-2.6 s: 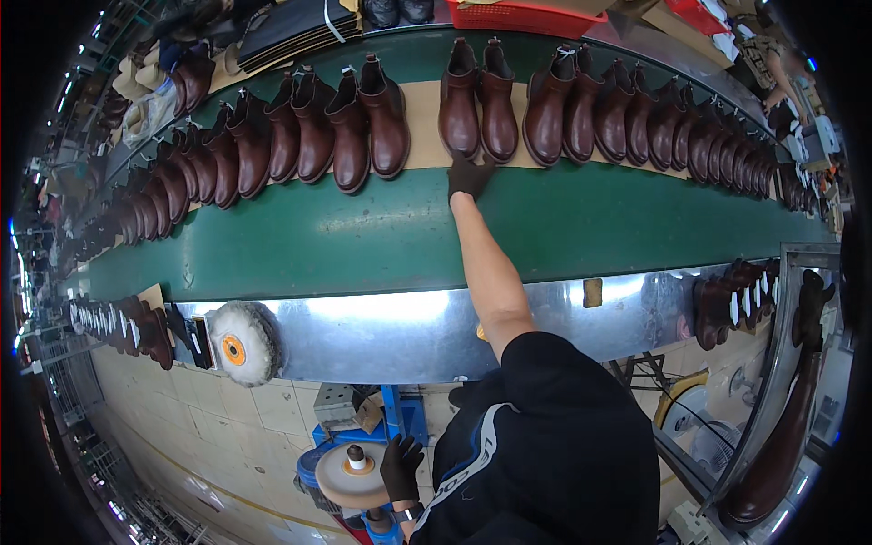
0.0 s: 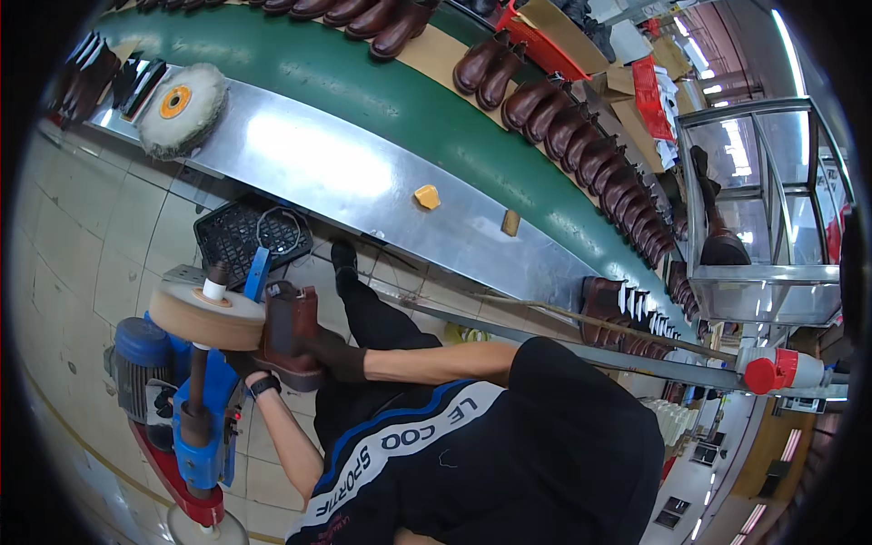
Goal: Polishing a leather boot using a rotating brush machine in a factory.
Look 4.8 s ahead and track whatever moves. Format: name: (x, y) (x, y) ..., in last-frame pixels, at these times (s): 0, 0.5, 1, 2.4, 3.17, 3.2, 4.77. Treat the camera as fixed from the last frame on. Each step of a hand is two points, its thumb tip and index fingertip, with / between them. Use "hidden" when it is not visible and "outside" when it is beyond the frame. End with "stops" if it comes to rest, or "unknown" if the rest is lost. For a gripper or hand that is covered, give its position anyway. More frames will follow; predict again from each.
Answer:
brown leather ankle boot: (290, 334) (333, 327) (334, 313) (340, 316) (323, 347) (320, 350) (334, 330)
left hand: (229, 331)/(231, 321) (263, 322)/(258, 309) (223, 326)/(247, 296) (285, 301)/(290, 286) (298, 331)/(306, 312) (296, 326)/(304, 307) (272, 328)/(269, 315)
right hand: (299, 353)/(297, 347) (338, 364)/(334, 365) (332, 366)/(314, 350) (331, 353)/(302, 306) (315, 372)/(291, 320) (311, 367)/(289, 318) (328, 356)/(322, 339)

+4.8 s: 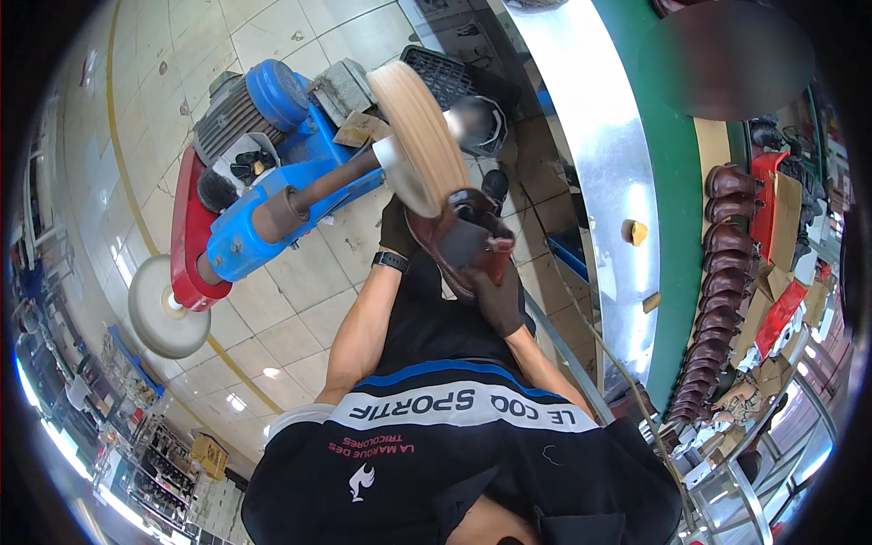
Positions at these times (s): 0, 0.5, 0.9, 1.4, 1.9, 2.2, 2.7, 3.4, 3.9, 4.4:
brown leather ankle boot: (461, 241) (480, 228) (493, 207) (482, 211) (487, 238) (490, 248) (468, 224) (452, 231) (473, 228) (489, 239)
left hand: (426, 197)/(428, 182) (411, 189)/(422, 195) (430, 181)/(439, 176) (440, 182)/(442, 168) (439, 248)/(436, 228) (429, 254)/(444, 244) (414, 202)/(414, 200) (386, 193)/(376, 183) (510, 158)/(473, 134) (425, 215)/(413, 206)
right hand: (471, 272)/(474, 252) (500, 241)/(488, 239) (513, 210)/(485, 220) (490, 200)/(465, 205) (516, 248)/(501, 242) (541, 253)/(531, 234) (480, 255)/(493, 223) (501, 242)/(470, 237) (493, 253)/(462, 242) (520, 230)/(513, 212)

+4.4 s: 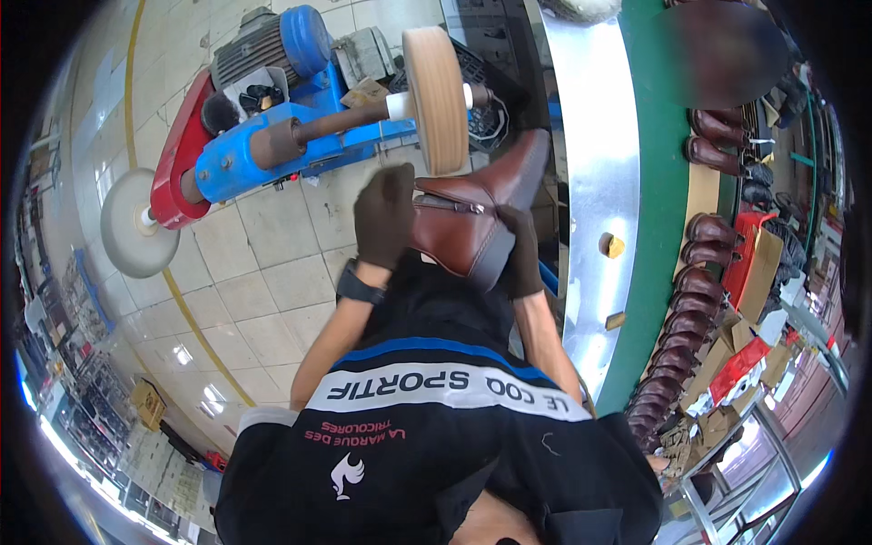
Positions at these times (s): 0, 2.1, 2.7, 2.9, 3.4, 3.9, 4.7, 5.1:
brown leather ankle boot: (473, 215) (438, 222) (429, 222) (447, 218) (483, 228) (463, 230) (445, 217) (461, 229)
left hand: (417, 175)/(407, 167) (399, 174)/(419, 186) (364, 155)/(417, 177) (381, 148)/(441, 167) (457, 184)/(466, 174) (431, 176)/(453, 181) (398, 192)/(413, 187) (417, 176)/(427, 174)
right hand: (504, 214)/(500, 198) (469, 222)/(456, 209) (448, 226)/(458, 196) (464, 248)/(485, 212) (485, 289)/(499, 239) (505, 295)/(478, 249) (470, 270)/(446, 235) (455, 237)/(438, 238)

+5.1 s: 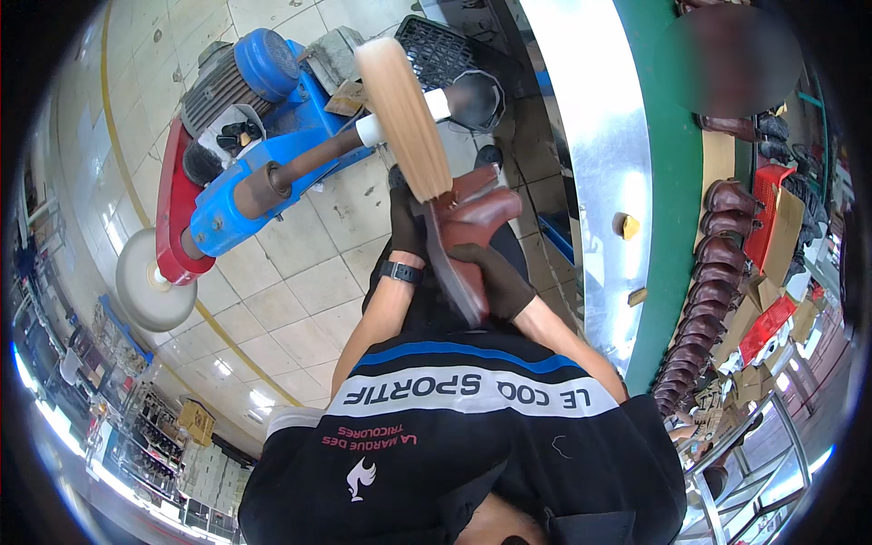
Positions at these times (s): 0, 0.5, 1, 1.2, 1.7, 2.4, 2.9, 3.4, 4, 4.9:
brown leather ankle boot: (463, 234) (444, 216) (454, 189) (459, 176) (492, 224) (508, 213) (510, 255) (500, 283) (419, 219) (641, 157)
left hand: (411, 184)/(421, 178) (395, 156)/(412, 157) (414, 150)/(429, 147) (416, 145)/(433, 142) (465, 182)/(490, 184) (507, 288)/(519, 226) (463, 245)/(471, 216) (426, 193)/(474, 209) (366, 161)/(386, 154) (636, 210)/(638, 180)
right hand: (457, 248)/(441, 248) (428, 222)/(422, 209) (413, 210)/(417, 189) (414, 205)/(418, 185) (493, 308)/(527, 239) (643, 331)/(640, 258) (570, 255)/(529, 227) (526, 348)/(536, 302) (410, 281)/(416, 243) (704, 247)/(721, 231)

